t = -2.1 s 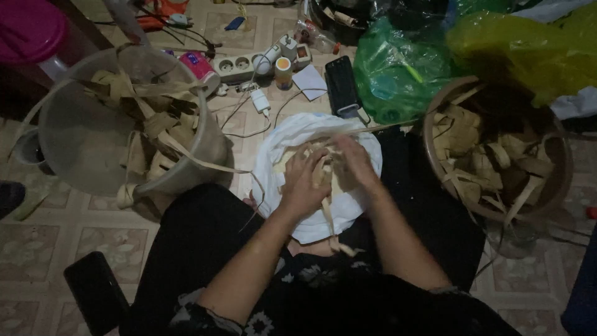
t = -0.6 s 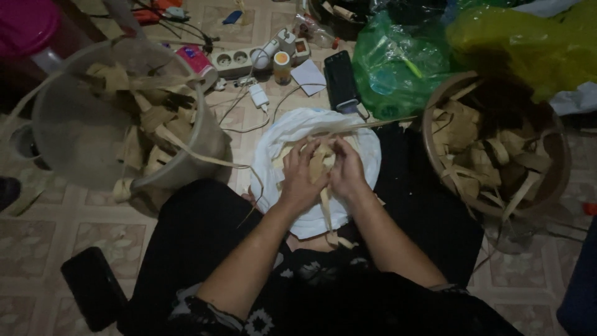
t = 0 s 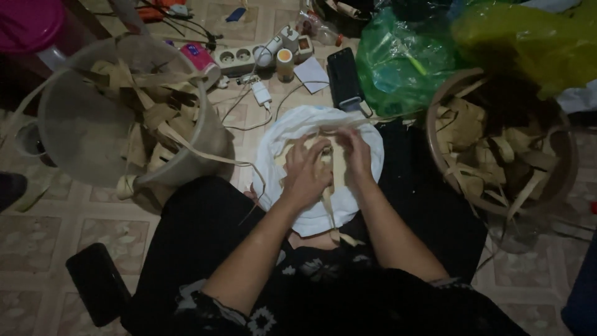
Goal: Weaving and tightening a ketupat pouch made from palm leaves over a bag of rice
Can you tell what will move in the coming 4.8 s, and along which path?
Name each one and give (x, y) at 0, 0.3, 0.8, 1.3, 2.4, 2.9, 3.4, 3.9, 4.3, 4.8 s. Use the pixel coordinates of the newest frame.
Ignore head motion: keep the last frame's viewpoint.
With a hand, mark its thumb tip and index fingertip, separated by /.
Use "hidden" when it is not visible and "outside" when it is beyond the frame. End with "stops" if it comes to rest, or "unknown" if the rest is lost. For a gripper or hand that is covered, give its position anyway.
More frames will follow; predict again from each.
woven palm-leaf ketupat pouch: (321, 162) (321, 161) (321, 161) (323, 159) (319, 162) (321, 154) (319, 150) (327, 160) (333, 160) (328, 157)
left hand: (330, 170)/(329, 141) (333, 170)/(328, 137) (332, 168)/(326, 138) (335, 167)/(325, 137) (338, 189)/(295, 129) (341, 178)/(293, 125) (344, 173)/(304, 120) (345, 185)/(318, 122) (353, 187)/(310, 121) (347, 188)/(302, 117)
right hand: (351, 129)/(339, 125) (326, 138)/(319, 141) (367, 119)/(355, 120) (343, 134)/(340, 134) (333, 150)/(336, 141) (328, 148)/(318, 147) (333, 138)/(315, 149) (326, 176)/(326, 125) (325, 180)/(330, 135) (331, 189)/(332, 125)

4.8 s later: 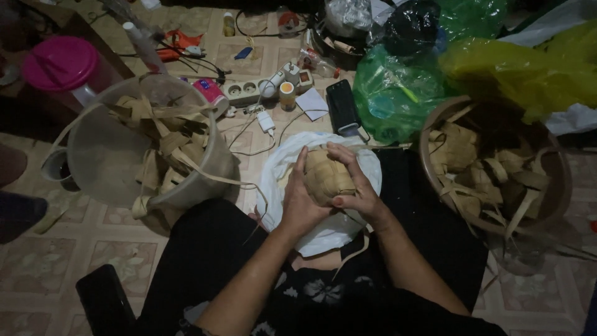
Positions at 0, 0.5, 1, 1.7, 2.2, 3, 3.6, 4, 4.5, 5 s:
woven palm-leaf ketupat pouch: (327, 176) (339, 186) (320, 180) (319, 185) (314, 183) (323, 183) (323, 187) (320, 184) (333, 181) (335, 179)
left hand: (346, 205)/(303, 141) (324, 211)/(334, 160) (327, 202)/(302, 152) (321, 200)/(312, 161) (326, 185)/(313, 152) (327, 189)/(318, 166) (320, 182)/(317, 164) (316, 163)/(319, 163) (315, 161)/(324, 156) (316, 161)/(327, 155)
right hand: (331, 206)/(331, 148) (354, 156)/(333, 159) (334, 179)/(339, 153) (332, 172)/(329, 163) (329, 171)/(328, 165) (334, 156)/(338, 151) (334, 162)/(335, 150) (348, 159)/(348, 150) (342, 158)/(336, 162) (340, 164)/(333, 164)

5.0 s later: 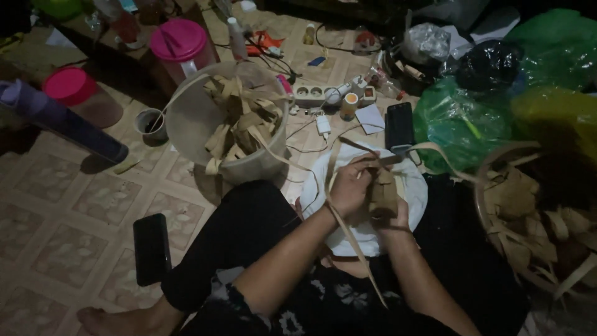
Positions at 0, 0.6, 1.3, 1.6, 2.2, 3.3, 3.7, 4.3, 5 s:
woven palm-leaf ketupat pouch: (382, 193) (211, 97) hidden hidden hidden hidden hidden hidden hidden
woven palm-leaf ketupat pouch: hidden hidden hidden hidden (509, 191) (399, 187) (369, 190) stops
left hand: (372, 169)/(383, 166) (173, 67)/(189, 66) (187, 152)/(142, 162) (352, 217)/(318, 188) (393, 222)/(383, 189) (396, 222)/(376, 164) (385, 209)/(359, 158) (377, 200)/(359, 162) (381, 196)/(363, 166)
right hand: (387, 182)/(380, 181) (387, 186)/(376, 181) (343, 187)/(340, 180) (397, 160)/(397, 149) (483, 198)/(499, 184) (419, 186)/(419, 165) (396, 178)/(390, 168) (371, 201)/(374, 201) (386, 189)/(382, 178)

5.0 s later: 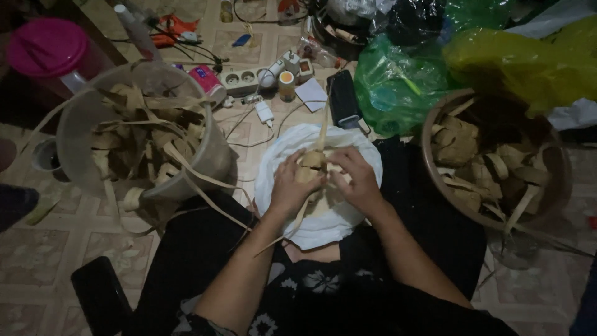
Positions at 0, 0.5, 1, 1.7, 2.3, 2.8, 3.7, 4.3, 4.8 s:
left hand: (327, 179)/(304, 150) (332, 187)/(315, 156) (334, 189)/(310, 148) (333, 190)/(319, 147) (311, 181)/(299, 138) (321, 191)/(307, 150) (326, 183)/(312, 146) (324, 184)/(317, 149) (331, 194)/(319, 155)
right hand: (331, 170)/(324, 160) (332, 162)/(326, 152) (327, 158)/(320, 152) (326, 166)/(325, 153) (287, 187)/(287, 181) (331, 161)/(326, 160) (315, 156)/(313, 155) (329, 167)/(331, 160) (355, 129)/(349, 141)

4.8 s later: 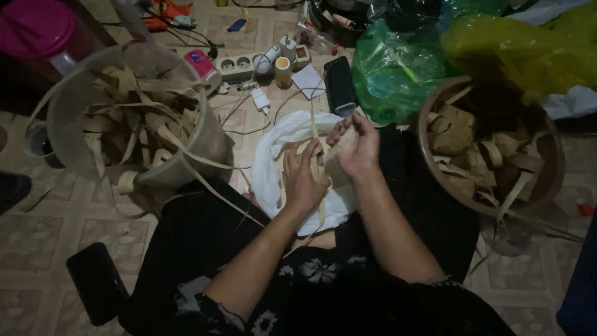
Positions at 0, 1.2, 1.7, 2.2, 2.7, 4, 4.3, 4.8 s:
right hand: (353, 113)/(347, 126) (327, 151)/(334, 143) (351, 109)/(341, 118) (354, 117)/(337, 123) (343, 133)/(335, 136) (354, 122)/(343, 126) (360, 105)/(343, 113) (351, 130)/(337, 134)

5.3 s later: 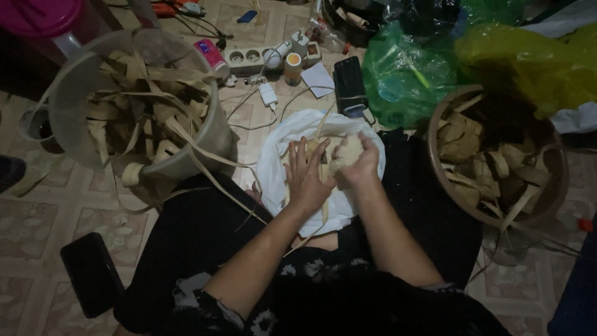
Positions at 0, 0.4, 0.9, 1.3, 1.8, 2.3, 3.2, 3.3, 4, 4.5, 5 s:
right hand: (359, 133)/(347, 135) (374, 107)/(359, 120) (334, 161)/(337, 159) (349, 127)/(338, 131) (366, 105)/(348, 113) (326, 138)/(325, 145) (343, 132)/(341, 132) (323, 148)/(320, 152) (361, 114)/(344, 125) (326, 143)/(326, 141) (362, 124)/(353, 131)

